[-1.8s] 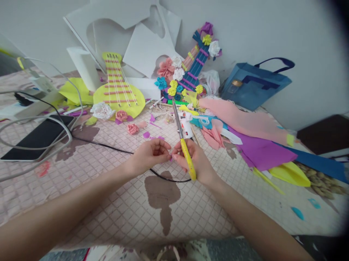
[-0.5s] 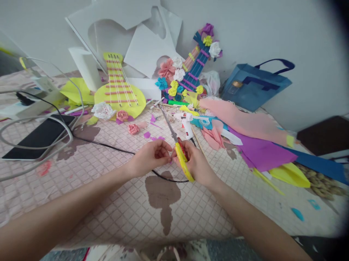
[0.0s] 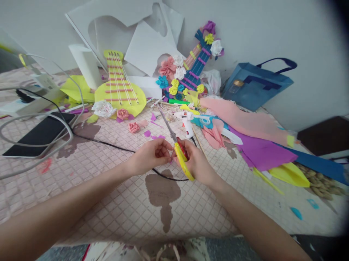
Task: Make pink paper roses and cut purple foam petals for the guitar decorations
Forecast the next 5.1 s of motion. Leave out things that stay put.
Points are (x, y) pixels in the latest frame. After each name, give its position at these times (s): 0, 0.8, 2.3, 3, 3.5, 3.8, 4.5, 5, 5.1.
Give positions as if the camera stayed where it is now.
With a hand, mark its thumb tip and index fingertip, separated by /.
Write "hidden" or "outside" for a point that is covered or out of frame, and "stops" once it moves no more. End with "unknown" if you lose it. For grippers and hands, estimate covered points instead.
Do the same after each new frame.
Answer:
yellow and red scissors: (178, 146) (183, 143) (187, 140) (190, 138) (188, 140) (189, 139) (184, 142) stops
left hand: (173, 161)/(171, 152) (174, 149)/(170, 159) (166, 156)/(174, 155) (173, 148)/(171, 152) (178, 154)/(171, 159) (177, 154)/(171, 159) (176, 154)/(170, 157) stops
right hand: (170, 159)/(177, 153) (173, 153)/(180, 149) (177, 148)/(179, 150) (177, 150)/(182, 146) (175, 152)/(181, 148) (175, 150)/(182, 146) (172, 156)/(179, 150) stops

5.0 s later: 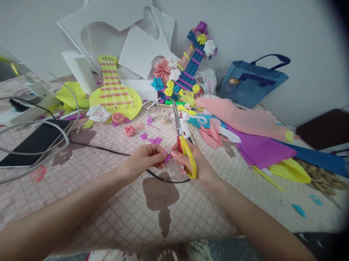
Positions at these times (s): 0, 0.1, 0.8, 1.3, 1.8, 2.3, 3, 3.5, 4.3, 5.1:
yellow and red scissors: (182, 141) (181, 141) (180, 142) (184, 141) (182, 141) (183, 141) (183, 141) (182, 141) (182, 142) (171, 153)
small purple petal piece: (168, 157) (167, 157) (168, 155) (169, 155) (172, 157) (171, 158) (168, 155) (168, 152) (168, 153) (149, 131)
left hand: (171, 155)/(165, 158) (171, 155)/(165, 158) (175, 160)/(168, 165) (172, 158)/(167, 163) (174, 164)/(168, 162) (171, 157)/(167, 160) (169, 152)/(165, 157) (169, 148)/(166, 156) (172, 155)/(166, 158) (152, 127)/(145, 133)
right hand: (168, 154)/(175, 150) (167, 156)/(174, 150) (169, 156)/(174, 149) (172, 153)/(176, 148) (171, 156)/(176, 149) (170, 156)/(176, 148) (171, 153)/(176, 148) (168, 154)/(175, 150) (170, 153)/(175, 148) (164, 167)/(170, 165)

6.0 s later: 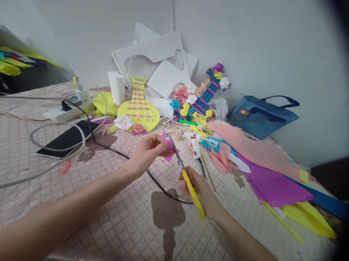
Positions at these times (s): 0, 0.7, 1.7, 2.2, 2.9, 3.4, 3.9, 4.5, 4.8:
yellow and red scissors: (184, 172) (185, 171) (185, 171) (186, 172) (185, 171) (185, 172) (184, 172) (200, 163) (202, 163)
small purple petal piece: (169, 145) (170, 144) (168, 143) (168, 144) (168, 144) (167, 144) (169, 144) (179, 163) (181, 168)
left hand: (174, 143)/(166, 146) (172, 141)/(167, 145) (170, 139)/(166, 143) (171, 142)/(165, 145) (170, 142)/(166, 145) (170, 143)/(165, 146) (172, 142)/(168, 146) (181, 160)/(176, 166) (185, 166)/(180, 171)
right hand: (178, 185)/(184, 183) (178, 183)/(184, 183) (177, 183)/(185, 184) (178, 182)/(186, 184) (179, 183)/(187, 184) (180, 182)/(184, 185) (176, 179)/(182, 183) (182, 173)/(187, 169) (185, 171)/(189, 168)

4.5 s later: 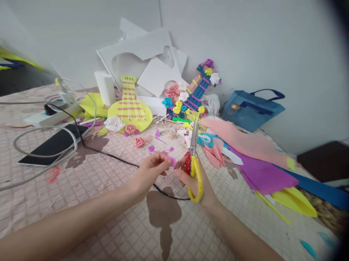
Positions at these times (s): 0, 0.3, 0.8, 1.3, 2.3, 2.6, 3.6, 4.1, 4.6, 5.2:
yellow and red scissors: (193, 159) (195, 159) (187, 162) (178, 169) (178, 169) (178, 168) (177, 168) (194, 156) (194, 158) (183, 167)
small purple petal piece: (172, 162) (175, 166) (168, 151) (161, 144) (160, 144) (160, 144) (160, 143) (172, 162) (175, 167) (161, 149)
left hand: (174, 158)/(169, 164) (179, 164)/(174, 169) (172, 152)/(167, 157) (165, 143)/(161, 147) (164, 144)/(161, 147) (164, 144)/(160, 147) (164, 143)/(159, 147) (178, 163)/(171, 166) (180, 168)/(174, 170) (167, 149)/(161, 153)
right hand: (175, 171)/(181, 166) (178, 168)/(183, 165) (178, 166)/(179, 172) (169, 179)/(178, 180) (169, 178)/(178, 180) (168, 180)/(178, 181) (168, 180)/(177, 181) (179, 168)/(183, 165) (178, 171)/(182, 166) (177, 176)/(183, 180)

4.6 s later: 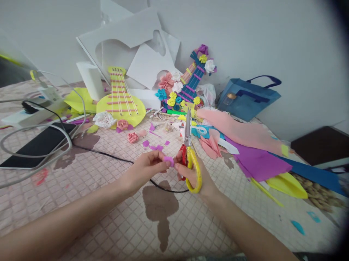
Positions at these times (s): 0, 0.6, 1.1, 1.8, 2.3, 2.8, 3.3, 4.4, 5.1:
yellow and red scissors: (189, 151) (178, 161) (178, 165) (178, 167) (177, 167) (182, 157) (187, 153) (184, 155) (187, 154)
small purple petal piece: (169, 161) (153, 144) (150, 146) (148, 148) (149, 148) (162, 157) (170, 165) (167, 174) (164, 151)
left hand: (173, 162)/(168, 164) (159, 143)/(153, 148) (156, 147)/(149, 149) (154, 148)/(148, 149) (154, 149)/(148, 150) (167, 157)/(160, 159) (170, 165)/(175, 159) (172, 174)/(170, 165) (167, 152)/(160, 155)
right hand: (172, 165)/(177, 160) (171, 171)/(178, 173) (172, 177)/(180, 178) (172, 178)/(181, 179) (174, 179)/(181, 179) (168, 172)/(174, 167) (172, 168)/(175, 163) (170, 172)/(174, 165) (177, 160)/(178, 164)

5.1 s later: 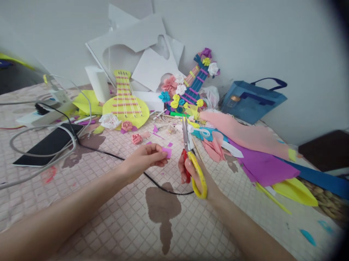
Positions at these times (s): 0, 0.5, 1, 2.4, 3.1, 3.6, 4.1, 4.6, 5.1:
yellow and red scissors: (190, 156) (178, 164) stops
small purple petal piece: (167, 153) (158, 140) (158, 139) (156, 135) stops
left hand: (170, 153)/(163, 156) (162, 140)/(156, 143) (161, 139)/(156, 143) (157, 135)/(155, 140) (157, 136)/(152, 140) stops
right hand: (180, 162)/(181, 166) (168, 175)/(178, 177) (170, 173)/(179, 176) (170, 175)/(181, 176) (174, 174)/(181, 177) (171, 176)/(183, 177) stops

